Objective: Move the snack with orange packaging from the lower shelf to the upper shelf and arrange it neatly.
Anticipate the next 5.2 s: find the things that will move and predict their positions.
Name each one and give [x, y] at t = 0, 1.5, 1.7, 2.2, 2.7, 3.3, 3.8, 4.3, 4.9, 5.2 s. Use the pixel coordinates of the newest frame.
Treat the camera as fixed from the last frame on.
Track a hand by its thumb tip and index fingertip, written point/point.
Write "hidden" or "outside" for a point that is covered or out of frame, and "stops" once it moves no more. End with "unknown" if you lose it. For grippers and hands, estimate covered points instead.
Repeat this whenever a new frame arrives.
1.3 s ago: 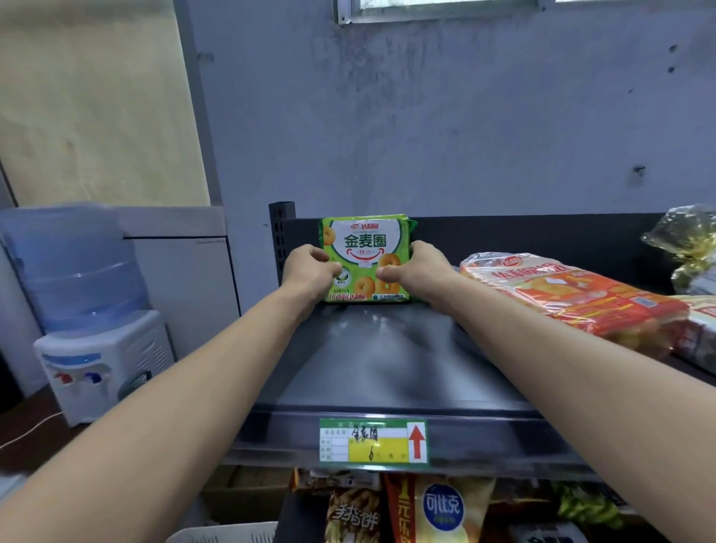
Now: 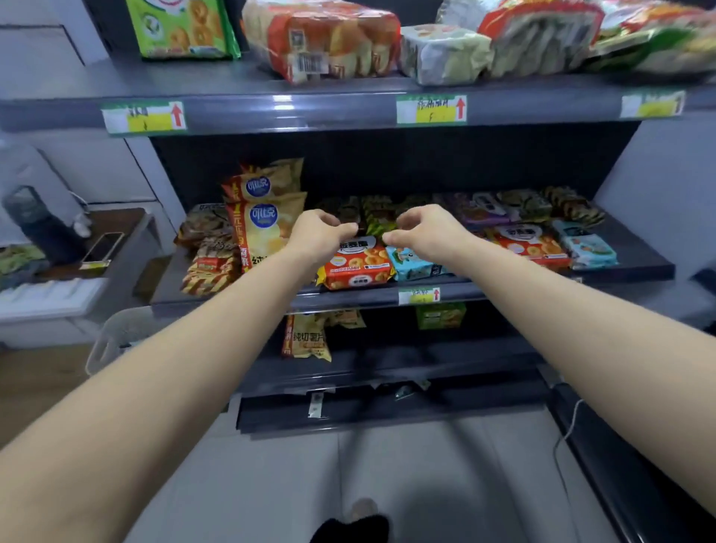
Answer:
orange ring-biscuit pack: [357, 263] [363, 257] [363, 270] [312, 206] outside [157, 7] [167, 9] outside [167, 9] [167, 9]
left hand: [359, 221]/[342, 223] [349, 260]/[336, 253] [346, 278]/[331, 270] [268, 214]/[247, 202] outside [108, 21]/outside [118, 23]/[104, 3] [113, 21]/outside [315, 130]/[323, 112] [442, 196]/[449, 180]
right hand: [380, 233]/[397, 218] [376, 260]/[385, 255] [382, 273]/[390, 262] [349, 219]/[365, 198] [206, 13]/outside [177, 18]/outside [180, 22]/[185, 6] [154, 26]/outside [357, 123]/[352, 106] [514, 185]/[508, 171]

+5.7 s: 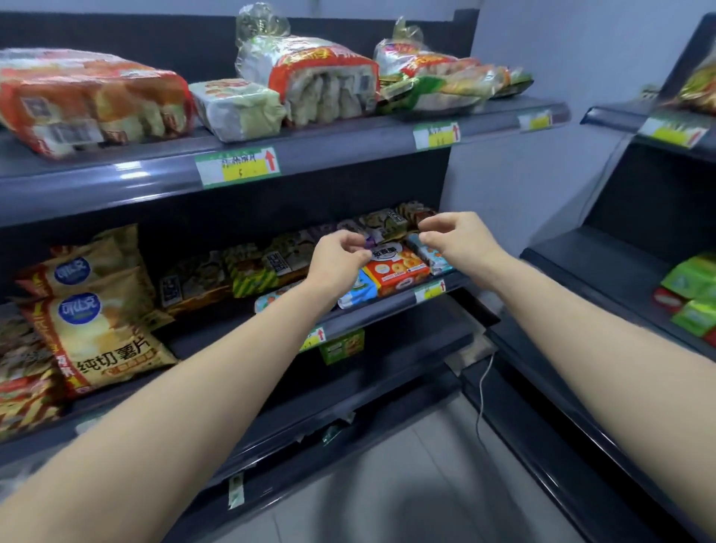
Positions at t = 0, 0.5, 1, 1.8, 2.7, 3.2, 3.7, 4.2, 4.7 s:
orange ring-biscuit pack with white sticker: [395, 266] [395, 266] [391, 265] [382, 255] [143, 304] outside outside outside outside
left hand: [368, 251]/[365, 241] [383, 249]/[374, 249] [393, 250]/[380, 257] [399, 246]/[390, 252] [153, 344]/[85, 342] outside outside outside outside
right hand: [419, 235]/[416, 223] [417, 241]/[421, 233] [415, 248]/[417, 245] [410, 245]/[410, 242] [196, 327]/[206, 282] outside outside outside outside

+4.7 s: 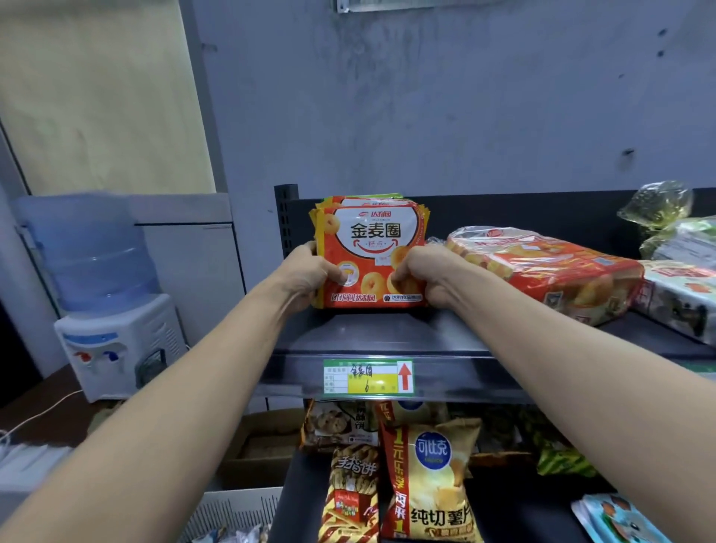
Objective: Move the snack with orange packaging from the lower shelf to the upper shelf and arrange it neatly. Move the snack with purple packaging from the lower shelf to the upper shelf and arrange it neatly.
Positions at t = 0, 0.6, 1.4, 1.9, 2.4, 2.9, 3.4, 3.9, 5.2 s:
purple ring-biscuit pack: [691, 435] [691, 435] [691, 435] [691, 435] [691, 435] [691, 435] [691, 434] [677, 432] outside
left hand: [350, 283]/[344, 253] [356, 276]/[339, 257] [349, 266]/[323, 242] [685, 408]/[663, 365] outside outside [715, 455]/[712, 451] [680, 444]/[684, 445] outside
right hand: [395, 284]/[387, 265] [396, 277]/[409, 263] [392, 277]/[407, 249] [688, 416]/[644, 378] outside outside outside/[711, 452] [710, 457]/[691, 441] outside

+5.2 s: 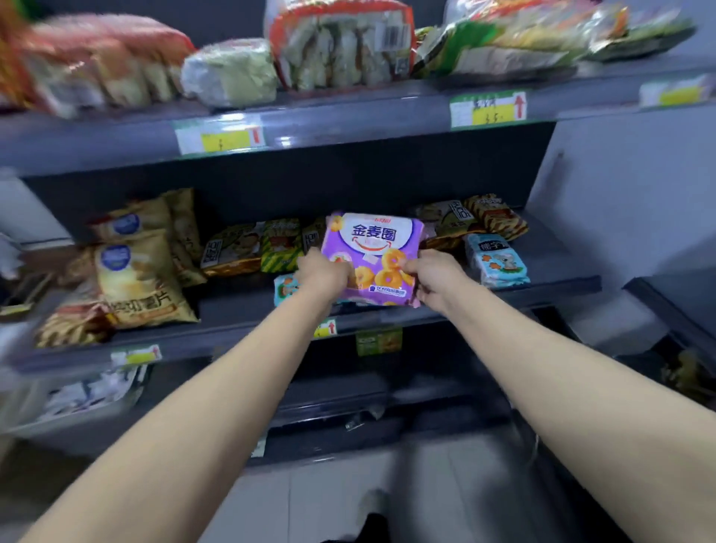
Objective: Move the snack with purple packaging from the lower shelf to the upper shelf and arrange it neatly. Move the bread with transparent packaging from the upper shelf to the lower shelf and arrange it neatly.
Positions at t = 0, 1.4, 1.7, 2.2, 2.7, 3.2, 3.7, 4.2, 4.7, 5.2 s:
purple ring-biscuit pack: [373, 259] outside outside outside outside outside outside stops
left hand: [353, 266]/[332, 262] outside outside outside outside outside outside outside outside outside/[286, 2]
right hand: [396, 267]/[392, 259] outside outside outside outside outside outside [33, 16]/[62, 0] outside outside

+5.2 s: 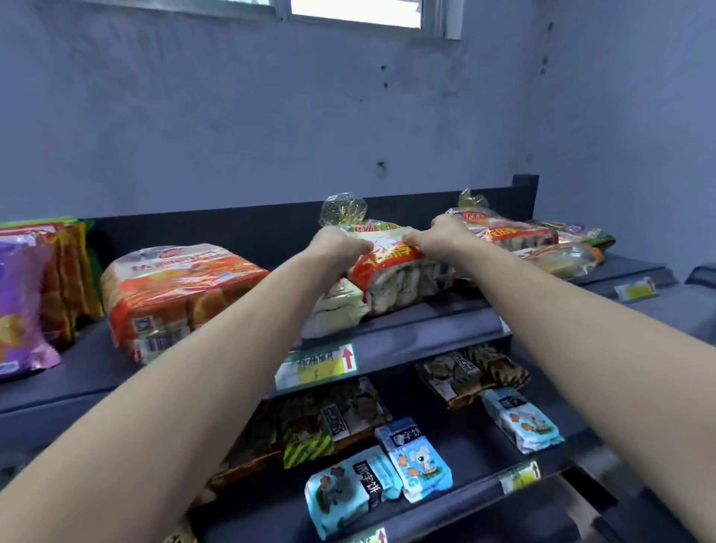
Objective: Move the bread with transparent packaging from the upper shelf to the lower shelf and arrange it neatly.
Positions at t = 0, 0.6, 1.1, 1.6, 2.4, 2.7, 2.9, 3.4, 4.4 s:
clear bread bag with green label and gold tie: [389, 264] [394, 229] [453, 209] [544, 416] [497, 496] [444, 480] [411, 466] [340, 405] [326, 389]
left hand: [373, 243]/[360, 249] [391, 234]/[381, 229] [443, 248]/[415, 209] [538, 484]/[489, 415] outside/[441, 490] [417, 530]/[387, 477] [387, 515]/[360, 468] [323, 431]/[297, 406] [311, 414]/[295, 400]
right hand: [404, 230]/[426, 235] [399, 219]/[419, 230] [478, 224]/[474, 222] [570, 440]/[558, 408] [529, 529]/[508, 490] [474, 525]/[456, 489] [438, 508]/[424, 478] [362, 433]/[352, 392] [344, 431]/[339, 381]

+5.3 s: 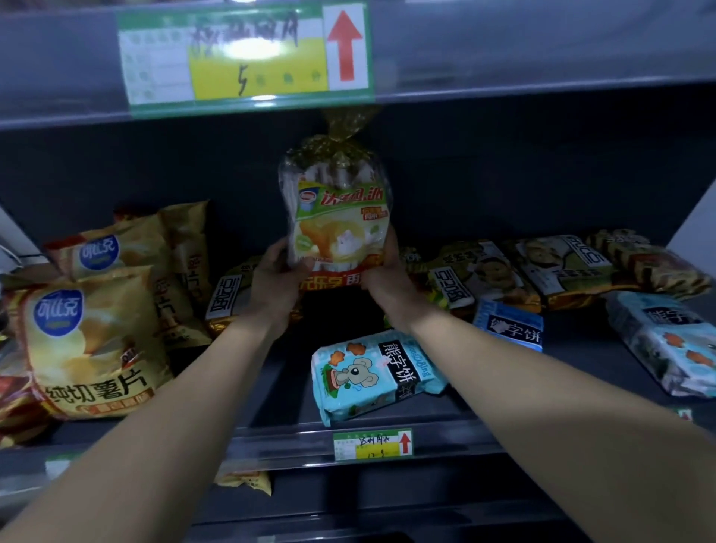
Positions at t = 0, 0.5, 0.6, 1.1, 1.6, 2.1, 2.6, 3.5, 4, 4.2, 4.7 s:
clear bread bag with green label and gold tie: [338, 215] [353, 214] [360, 216] [362, 240] [357, 241] [352, 253] stops
blue koala biscuit pack: [509, 330] [518, 326] [514, 348] stops
green striped snack pack: [421, 280] [442, 281] [448, 283] stops
olive and gold biscuit pack: [479, 277] [501, 275] [509, 274] [509, 274] [509, 274] [509, 274] hidden hidden hidden hidden hidden
left hand: [315, 258]/[303, 240] [323, 255]/[312, 231] [330, 258]/[318, 233] [337, 271]/[323, 253] [332, 273]/[325, 269] [346, 366]/[342, 316] unknown
right hand: [357, 278]/[374, 215] [353, 265]/[384, 219] [364, 264]/[391, 225] [382, 263]/[397, 255] [382, 278]/[390, 272] [403, 366]/[413, 301] unknown

